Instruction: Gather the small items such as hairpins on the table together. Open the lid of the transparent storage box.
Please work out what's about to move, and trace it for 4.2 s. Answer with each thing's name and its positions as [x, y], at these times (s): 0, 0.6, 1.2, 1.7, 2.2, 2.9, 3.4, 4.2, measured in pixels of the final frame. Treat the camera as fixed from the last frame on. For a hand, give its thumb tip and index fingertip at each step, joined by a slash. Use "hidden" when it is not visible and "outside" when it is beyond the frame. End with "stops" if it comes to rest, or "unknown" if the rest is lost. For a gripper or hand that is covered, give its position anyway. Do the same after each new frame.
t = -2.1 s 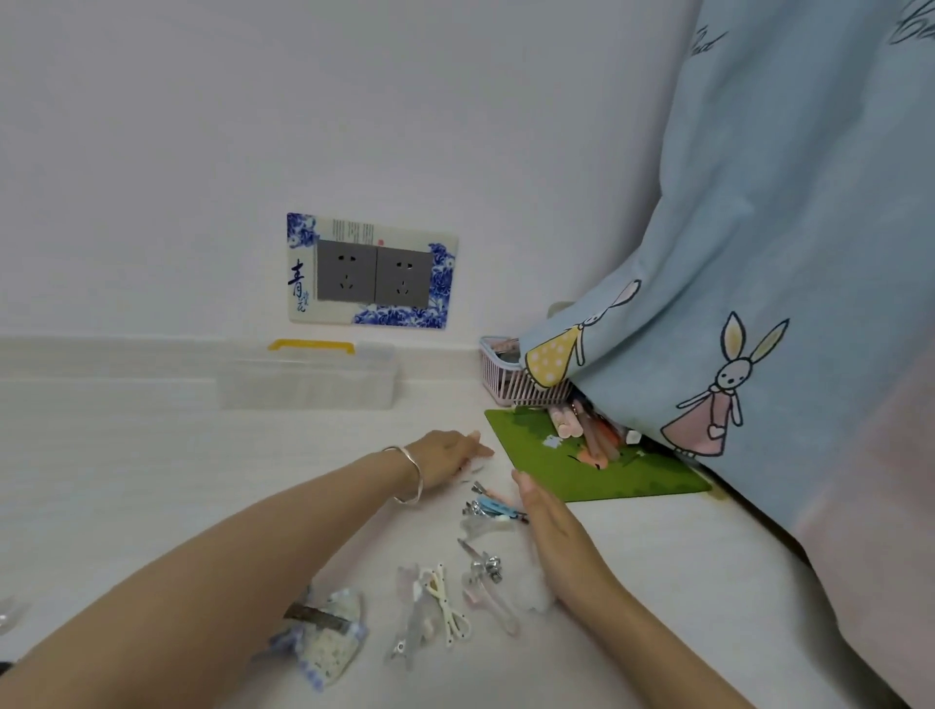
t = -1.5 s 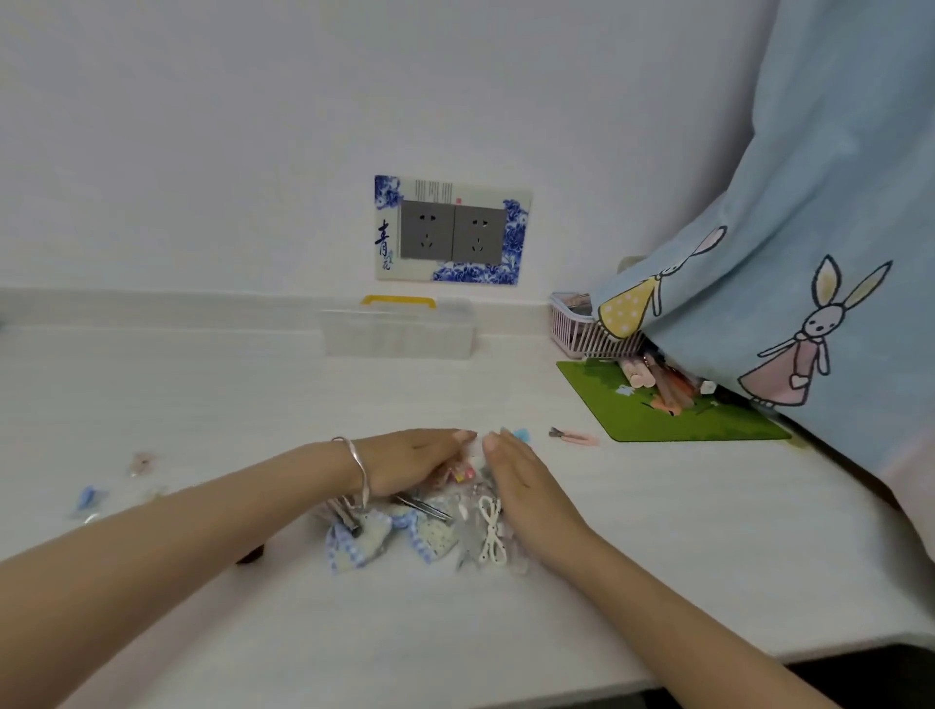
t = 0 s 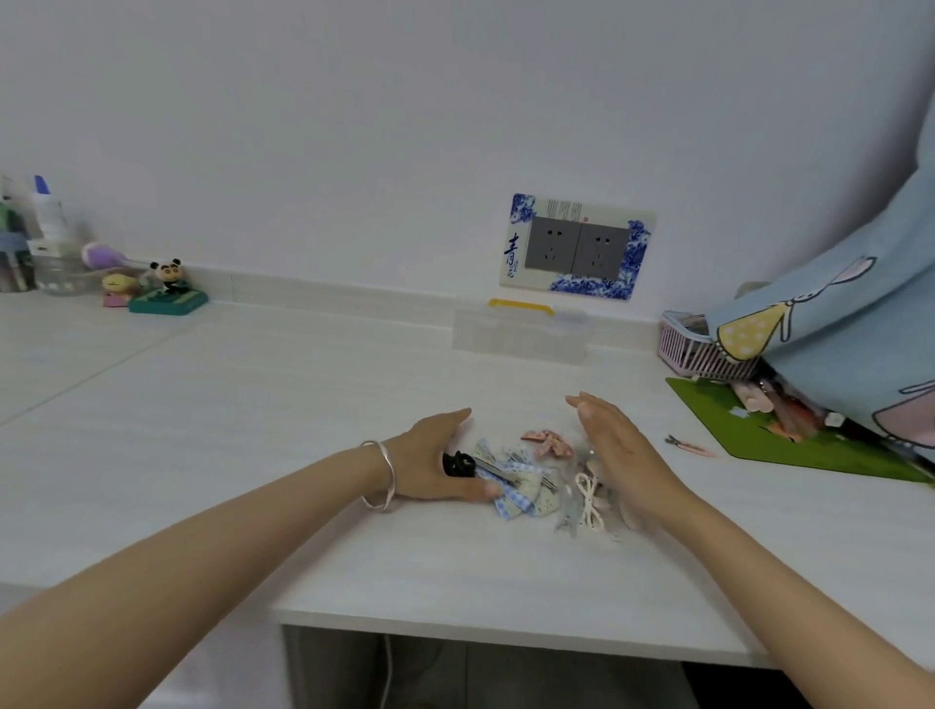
transparent storage box with yellow handle: [520, 332] [520, 332] [520, 332] [520, 332] [520, 332] [523, 327] [537, 361] [538, 368]
white fluffy clip with red bow: hidden [665, 504] [637, 510] [635, 516] stops
blue gingham lace bow clip: [526, 490] [582, 488] [563, 472] [564, 474] [554, 498] stops
blue gingham lace bow clip: [494, 471] [557, 466] [531, 470] [540, 473] [519, 476] stops
clear clip with pink star: [664, 520] [664, 520] [617, 520] [618, 522] [622, 535] stops
cream dotted ribbon clip: [589, 501] [589, 501] [597, 506] [597, 503] [602, 520] stops
black claw clip: [459, 465] [519, 448] [511, 465] [503, 463] [496, 462] stops
left hand: [495, 487]/[470, 405] [569, 464]/[536, 401] [569, 514]/[539, 396] [590, 527]/[559, 417] [523, 382]/[483, 336] [502, 316]/[460, 292] [518, 365]/[467, 321] [505, 376]/[486, 309]
right hand: [584, 407]/[563, 392] [662, 418]/[648, 419] [616, 407]/[599, 402] [585, 415]/[550, 432] [605, 374]/[595, 366] [569, 311]/[584, 305] [599, 358]/[605, 336] [578, 371]/[578, 352]

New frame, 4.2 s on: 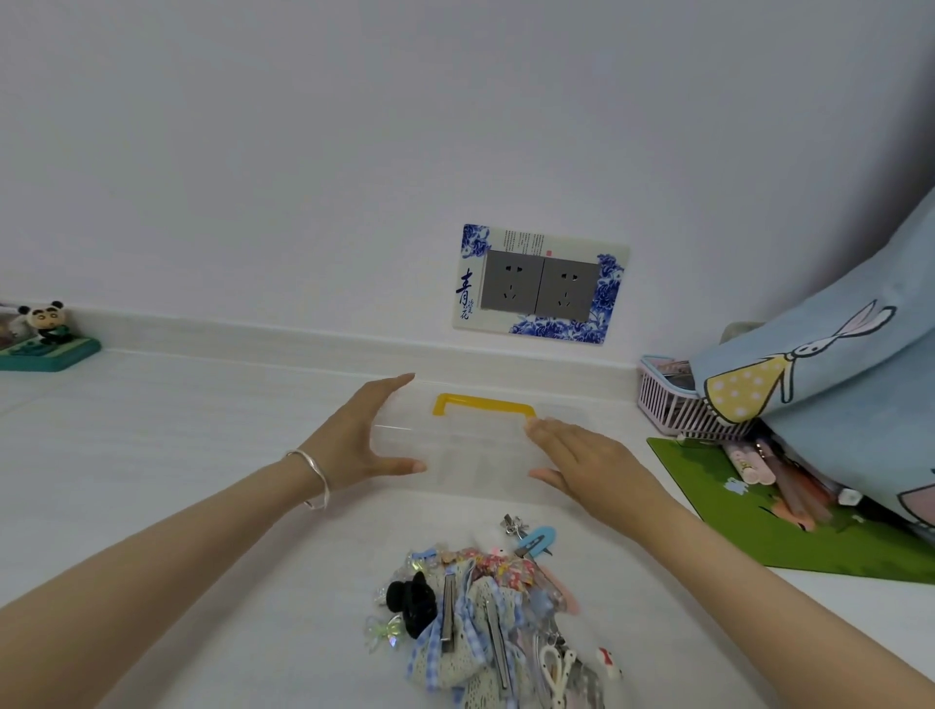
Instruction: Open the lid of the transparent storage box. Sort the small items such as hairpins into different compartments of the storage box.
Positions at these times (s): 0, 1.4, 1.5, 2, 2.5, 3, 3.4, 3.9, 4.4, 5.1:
transparent storage box with yellow handle: [482, 446] [481, 452] [483, 453] [482, 447] [480, 459] [476, 487] [473, 503] [479, 512] [475, 502] [475, 502]
white fluffy clip with red bow: [605, 672] [605, 672] [605, 672] [605, 672] [605, 672] [605, 672] [605, 672] [618, 700] [632, 533] [570, 492]
left hand: [434, 465]/[416, 370] [431, 462]/[440, 407] [435, 456]/[438, 417] [435, 350]/[435, 319] [460, 384]/[409, 355] [464, 449]/[443, 415] [462, 468]/[451, 424] [499, 547]/[497, 470] [522, 513]/[536, 467] [522, 509]/[544, 455]
right hand: [529, 456]/[532, 424] [524, 467]/[527, 430] [525, 466]/[529, 429] [546, 423]/[554, 357] [516, 459]/[504, 411] [511, 486]/[497, 437] [531, 512]/[516, 449] [599, 702]/[577, 631] [631, 520]/[629, 510] [561, 478]/[559, 471]

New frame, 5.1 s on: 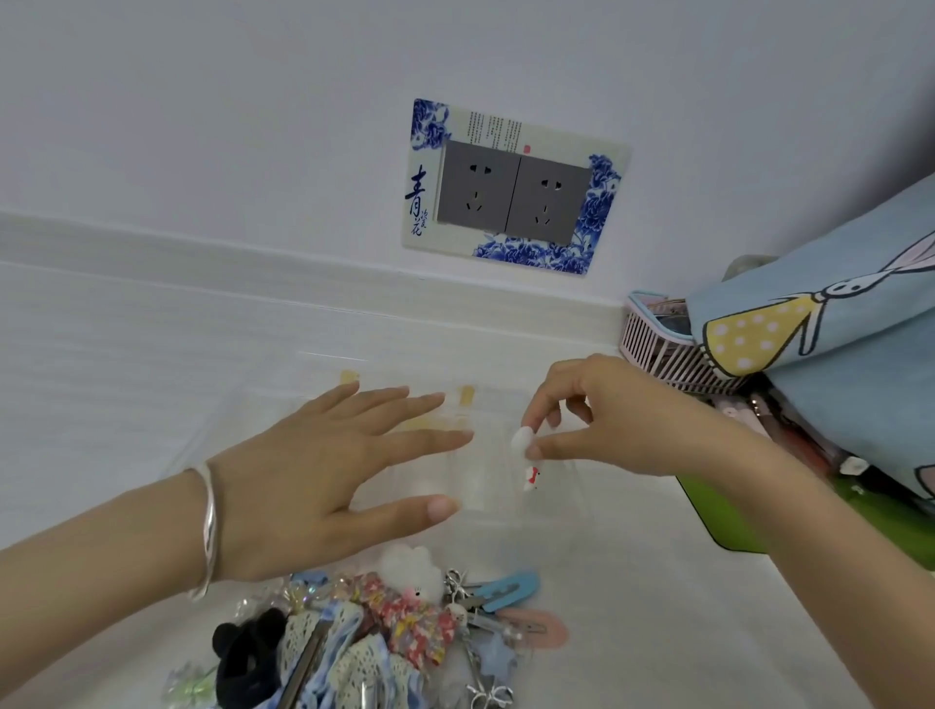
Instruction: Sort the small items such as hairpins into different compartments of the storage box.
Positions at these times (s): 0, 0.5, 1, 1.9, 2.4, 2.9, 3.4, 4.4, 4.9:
white fluffy clip with red bow: [527, 462] [534, 488] hidden hidden hidden hidden [536, 495] [536, 495] hidden
white fluffy clip with pink bow: [411, 573] [411, 573] [411, 573] [470, 520] [544, 454] [537, 490] [535, 489] [535, 489] hidden
pink floral bow clip: [406, 620] [406, 620] [406, 620] [406, 620] [406, 620] [406, 620] [372, 680] [383, 657] [496, 510]
left hand: [444, 509]/[489, 423] [441, 508]/[483, 424] [379, 610]/[411, 547] [453, 509]/[445, 504] [446, 462]/[453, 414] [442, 465]/[452, 426] outside/[440, 610] [399, 675]/[428, 604] [501, 515]/[498, 498]
right hand: [515, 448]/[514, 438] [515, 452]/[515, 436] [442, 589]/[443, 586] [467, 535]/[491, 476] [549, 425]/[538, 409] [546, 440]/[515, 476] [513, 650]/[509, 638] [404, 663]/[417, 668] [537, 459]/[530, 412]

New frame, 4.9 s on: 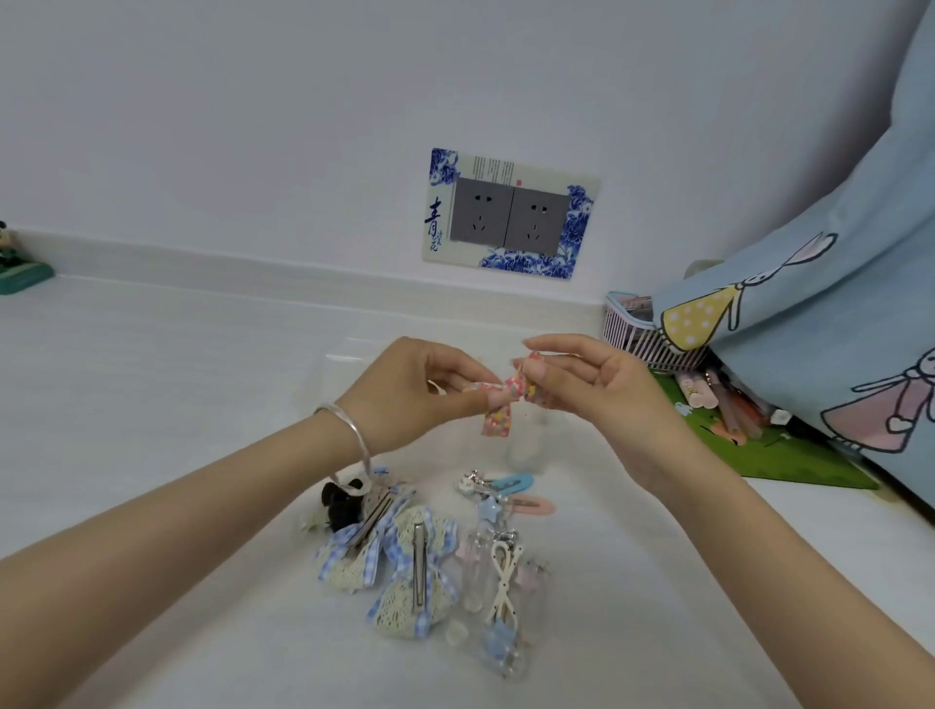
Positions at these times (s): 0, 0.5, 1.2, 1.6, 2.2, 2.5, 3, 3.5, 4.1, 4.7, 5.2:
pink floral bow clip: [504, 399] [538, 394] [544, 401] [533, 397] stops
blue gingham lace bow clip: [416, 570] [416, 570] [416, 570] [416, 570] [416, 570] [423, 563] [429, 462] [481, 375] [500, 375] [491, 409] [487, 412]
left hand: [507, 402]/[505, 395] [505, 390]/[500, 358] [534, 420]/[538, 419] [505, 386]/[514, 386] [445, 415]/[459, 409] [404, 532]/[417, 483] [424, 443]/[423, 456] [478, 342]/[492, 348] [444, 335]/[456, 320] [408, 352]/[428, 348] [377, 498]/[393, 448]
right hand: [528, 371]/[523, 347] [533, 356]/[524, 348] [522, 362]/[516, 360] [536, 391]/[517, 412] [538, 387]/[517, 394] [433, 512]/[430, 491] [453, 425]/[455, 426] [513, 374]/[505, 358] [503, 369]/[505, 346] [493, 376]/[485, 415] [446, 435]/[428, 446]

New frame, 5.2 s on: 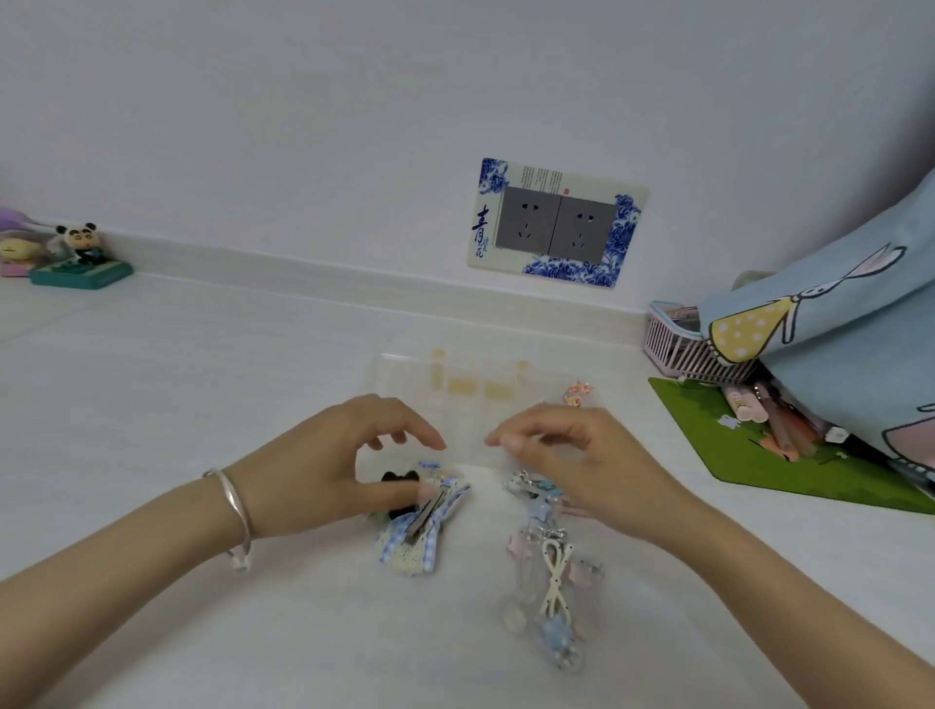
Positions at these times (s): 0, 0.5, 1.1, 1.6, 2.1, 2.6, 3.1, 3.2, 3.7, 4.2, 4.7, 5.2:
blue gingham lace bow clip: [422, 523] [431, 509] [531, 373] [553, 387] [540, 394] [542, 405] stops
clear clip with pink star: [583, 585] [583, 585] [583, 585] [583, 585] [583, 585] [583, 585] [583, 585] [583, 585] [584, 563] [593, 516] [535, 364] [494, 411]
left hand: [438, 491]/[450, 446] [437, 517]/[436, 483] [537, 370]/[527, 375] [538, 368]/[538, 370] [527, 400]/[535, 390] [521, 416]/[528, 398] [544, 481]/[539, 464] [546, 525]/[539, 493] [551, 536]/[557, 508] [594, 532]/[601, 493] [518, 360]/[520, 374] [455, 370]/[467, 375]
right hand: [502, 435]/[484, 445] [454, 500]/[453, 491] [555, 369]/[548, 324] [552, 368]/[555, 348] [553, 379]/[526, 371] [557, 376]/[547, 404] [581, 430]/[567, 433] [582, 508]/[576, 493] [589, 564]/[602, 556] [604, 511]/[615, 500] [549, 351]/[546, 337] [488, 408]/[488, 408]

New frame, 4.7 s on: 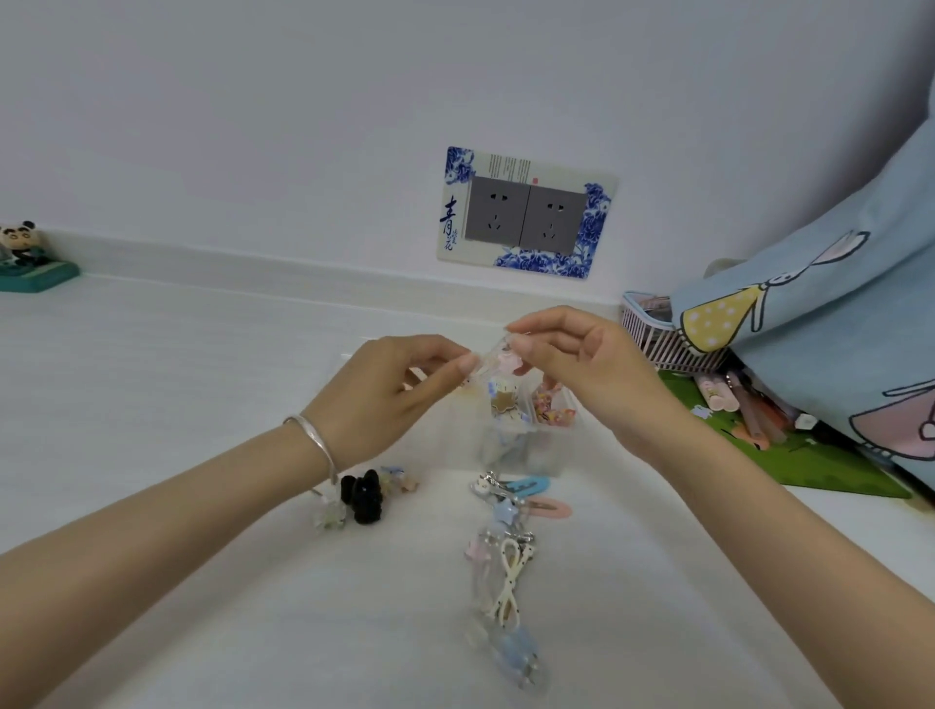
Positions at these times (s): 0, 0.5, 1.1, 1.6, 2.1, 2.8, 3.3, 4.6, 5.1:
clear clip with pink star: [497, 360] [461, 409] hidden hidden hidden hidden hidden hidden hidden
clear clip with pink star: [479, 566] [479, 566] [479, 566] [471, 556] [480, 477] [492, 363] [465, 409] hidden hidden
clear clip with blue star: [513, 651] [513, 651] [513, 651] [513, 651] [513, 651] hidden hidden [485, 379] [468, 400]
left hand: [476, 357]/[482, 371] [411, 368]/[428, 373] [448, 436]/[465, 436] [474, 512]/[463, 508] [475, 492]/[468, 490] [417, 360]/[416, 334] [421, 390]/[429, 370] [445, 382]/[465, 398] [410, 372]/[426, 364]
right hand: [510, 346]/[507, 331] [453, 406]/[453, 407] [487, 522]/[475, 505] [483, 544]/[472, 517] [488, 485]/[493, 462] [486, 348]/[490, 350] [470, 378]/[460, 374] [502, 374]/[491, 342] [453, 378]/[460, 388]

